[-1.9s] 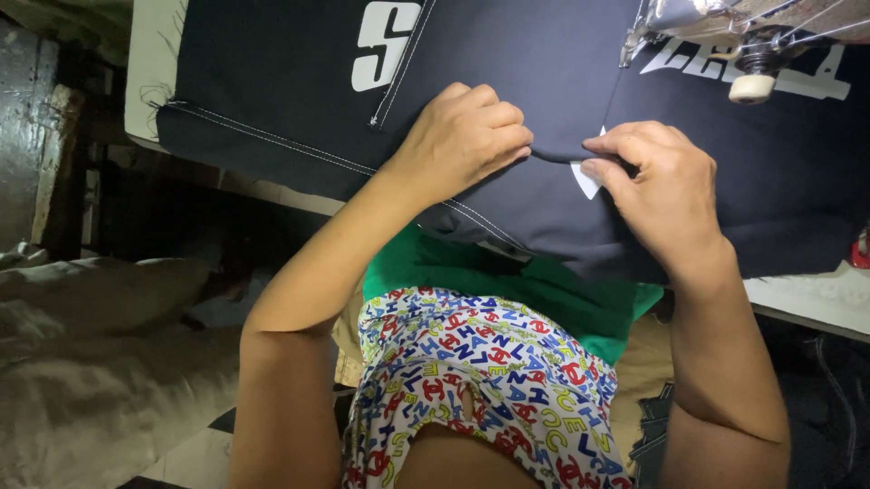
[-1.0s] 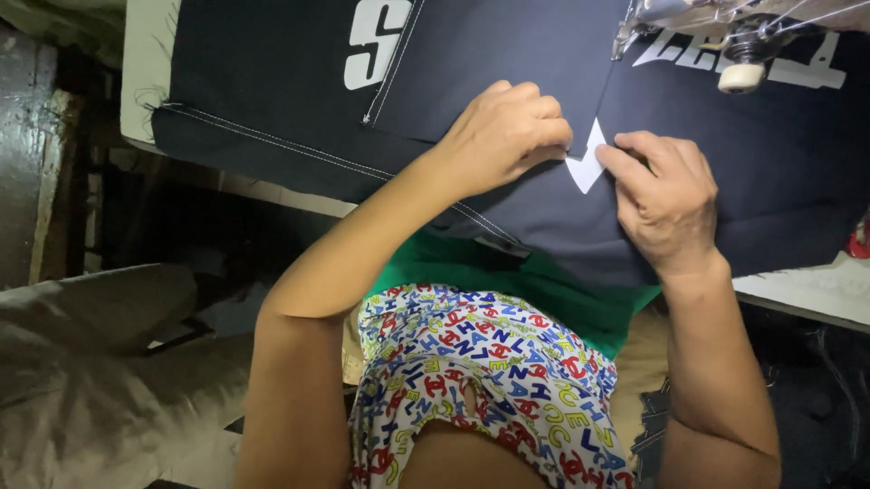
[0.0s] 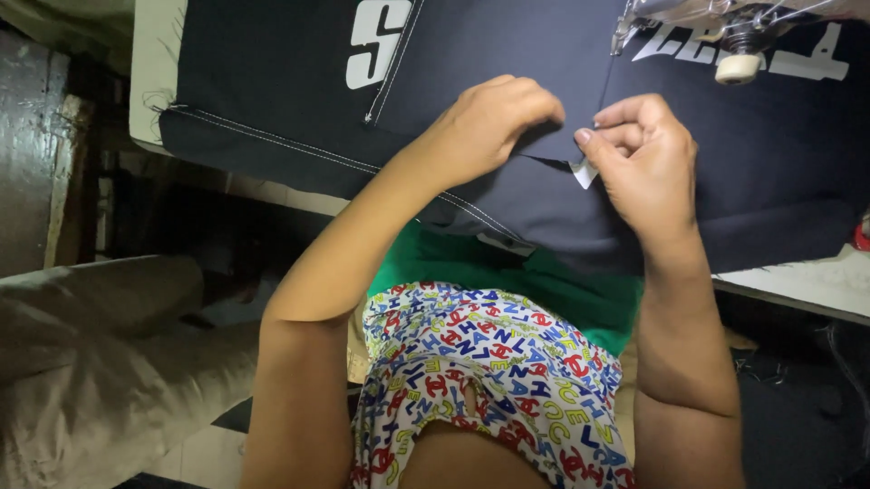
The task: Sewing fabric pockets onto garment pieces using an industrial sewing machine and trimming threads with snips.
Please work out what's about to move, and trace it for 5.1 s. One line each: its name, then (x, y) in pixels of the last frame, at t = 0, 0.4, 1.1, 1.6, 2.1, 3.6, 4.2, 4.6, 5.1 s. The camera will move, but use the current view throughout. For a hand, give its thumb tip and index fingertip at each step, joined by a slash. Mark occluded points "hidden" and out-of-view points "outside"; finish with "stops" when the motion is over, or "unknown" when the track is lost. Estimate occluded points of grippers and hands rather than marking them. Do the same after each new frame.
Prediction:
navy garment piece with white print and pocket: (508, 109) (506, 110) (507, 112) (503, 109) (491, 82) (478, 95) (482, 94) (493, 94) (500, 98)
red-handled thread snips: (863, 234) (863, 234) (863, 234) (863, 234) (863, 234) outside outside stops
left hand: (529, 123)/(556, 123) (546, 155)/(547, 141) (551, 138)/(542, 147) (539, 155)/(551, 156) (550, 103)/(559, 106) (544, 16)/(537, 49) (549, 48)/(558, 49) (554, 48)/(561, 49) (559, 18)/outside
right hand: (581, 134)/(599, 128) (584, 162)/(579, 146) (588, 151)/(586, 150) (590, 188)/(583, 157) (602, 140)/(593, 99) outside outside/(858, 304) (523, 293)/(549, 318) (544, 307)/(538, 310)

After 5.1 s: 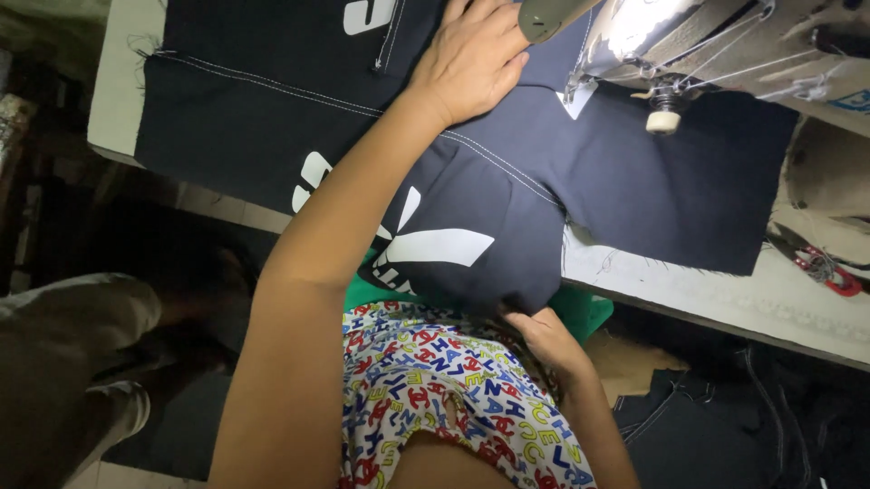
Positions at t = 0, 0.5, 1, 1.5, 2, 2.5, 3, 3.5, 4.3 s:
navy garment piece with white print and pocket: (473, 120) (473, 119) (472, 120) (481, 125) (564, 168) (571, 177) (565, 179) stops
left hand: (525, 56)/(532, 34) (519, 57)/(534, 23) (518, 57)/(532, 23) (517, 71)/(531, 27) (486, 123)/(484, 106) (498, 139)/(495, 76) (514, 128)/(559, 103) (544, 147)/(564, 130) (540, 149)/(543, 130)
right hand: (507, 312)/(501, 316) (506, 310)/(501, 317) (506, 310)/(496, 308) (552, 319)/(566, 335) unknown

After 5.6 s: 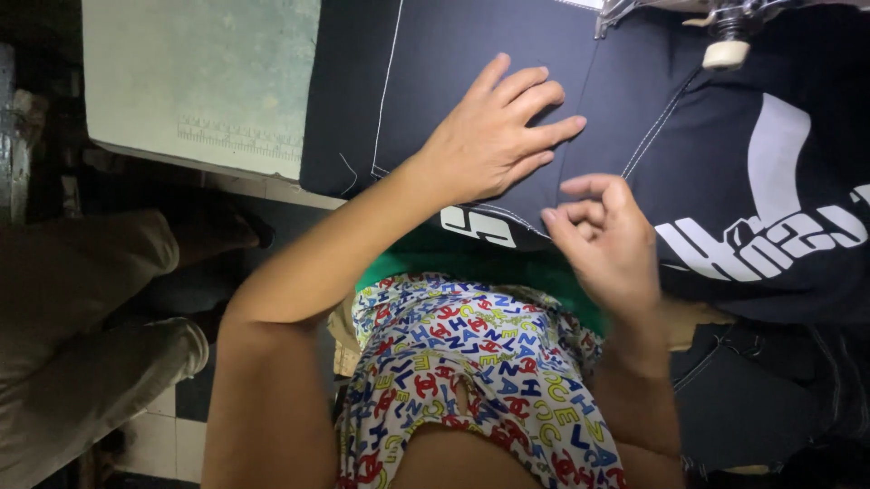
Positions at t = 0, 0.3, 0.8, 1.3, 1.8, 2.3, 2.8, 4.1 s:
navy garment piece with white print and pocket: (578, 129) (581, 133) (589, 133) (589, 108) (590, 117) (590, 113) (590, 112) (584, 98)
left hand: (550, 155)/(578, 123) (545, 160)/(577, 127) (541, 166)/(561, 128) (550, 130)/(570, 95) (555, 151)/(576, 92) (555, 148)/(581, 88) (560, 160)/(590, 114) (549, 120)/(568, 92)
right hand: (555, 211)/(571, 193) (770, 251)/(846, 251) (794, 246)/(830, 220) outside (562, 184)/(585, 163) (549, 182)/(593, 154) (570, 179)/(573, 172) (549, 152)/(561, 146)

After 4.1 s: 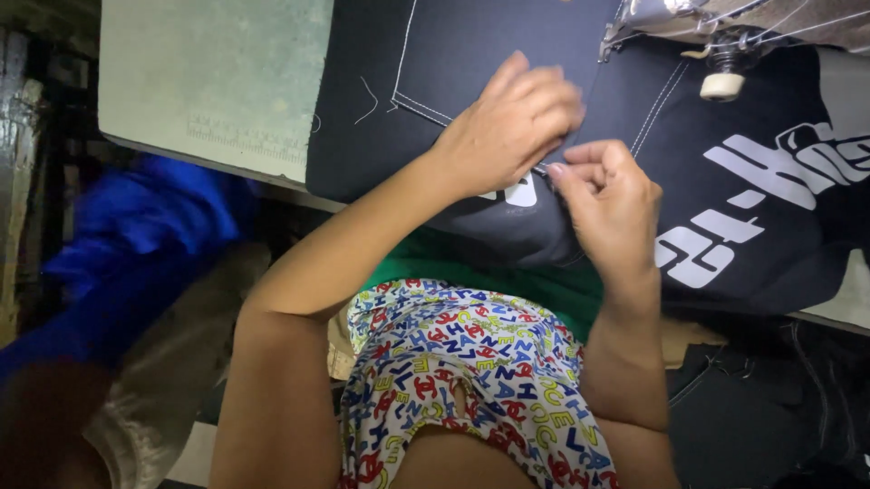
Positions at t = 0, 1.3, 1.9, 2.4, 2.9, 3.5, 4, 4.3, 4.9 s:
navy garment piece with white print and pocket: (591, 120) (589, 123) (586, 108) (590, 84) (586, 86) (579, 91) (577, 91) (471, 114) (466, 114)
left hand: (558, 138)/(576, 112) (557, 182)/(556, 179) (564, 140)/(566, 140) (586, 97)/(585, 98) (590, 54)/(584, 50) outside (485, 11)/outside (474, 163)/(445, 152) (566, 135)/(589, 71)
right hand: (557, 168)/(568, 164) (616, 214)/(608, 199) (630, 180)/(619, 157) (650, 133)/(639, 110) (676, 85)/(662, 56) (726, 263)/(844, 248) (752, 166)/(779, 145) (712, 131)/(760, 101) unknown

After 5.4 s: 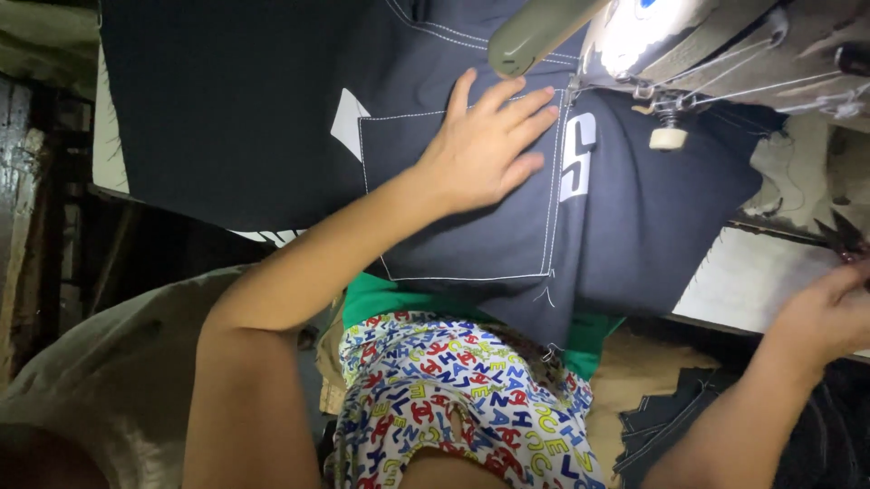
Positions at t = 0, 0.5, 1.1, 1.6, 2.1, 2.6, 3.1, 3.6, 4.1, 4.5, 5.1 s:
navy garment piece with white print and pocket: (435, 149) (443, 147) (523, 176) (495, 170) (492, 170) (503, 162) (513, 135) (521, 128) (543, 126) (551, 126) (567, 129)
red-handled thread snips: (847, 244) (861, 263) (861, 263) (858, 260) (856, 257) stops
left hand: (540, 162)/(553, 111) (510, 17)/(509, 7) (484, 166)/(444, 158) (523, 143)/(550, 116) (510, 138)/(544, 114) (525, 191)/(556, 181) (535, 139)/(566, 128) (512, 192)/(536, 179) (533, 122)/(554, 118) (517, 173)/(546, 156) (526, 133)/(556, 113)
right hand: outside/(845, 276) (496, 356)/(502, 354) (773, 298)/(827, 265) unknown

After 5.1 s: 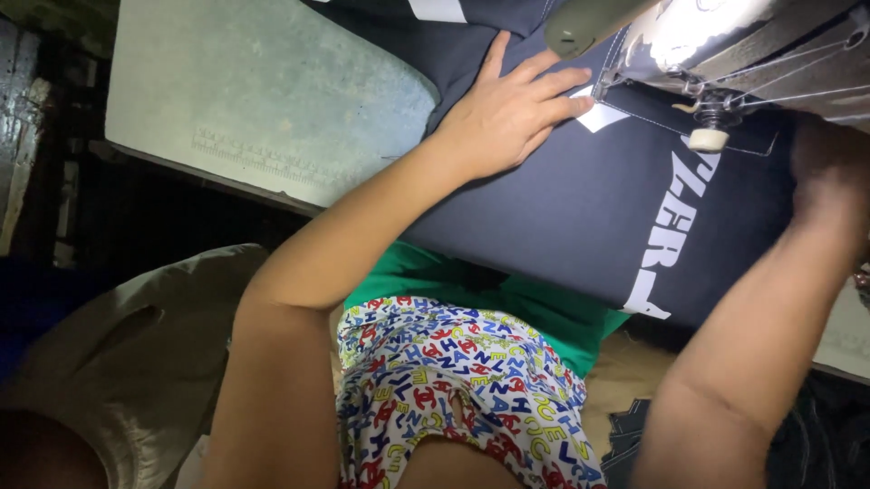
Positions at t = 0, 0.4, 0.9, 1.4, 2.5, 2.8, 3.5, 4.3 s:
navy garment piece with white print and pocket: (591, 122) (591, 120) (586, 124) (583, 120) (566, 154) (563, 126) (558, 97) (560, 85)
left hand: (553, 121)/(587, 103) (554, 119)/(589, 103) (551, 110)/(590, 95) (566, 116)/(568, 59) (540, 187)/(574, 167) (562, 128)/(592, 107) (538, 181)/(570, 173) (553, 111)/(578, 107)
right hand: (767, 106)/(787, 106) (762, 87)/(781, 86) (773, 65)/(791, 58) (828, 106)/(846, 92) (587, 251)/(585, 221) (619, 197)/(608, 176) (635, 191)/(607, 165) (810, 154)/(825, 131)

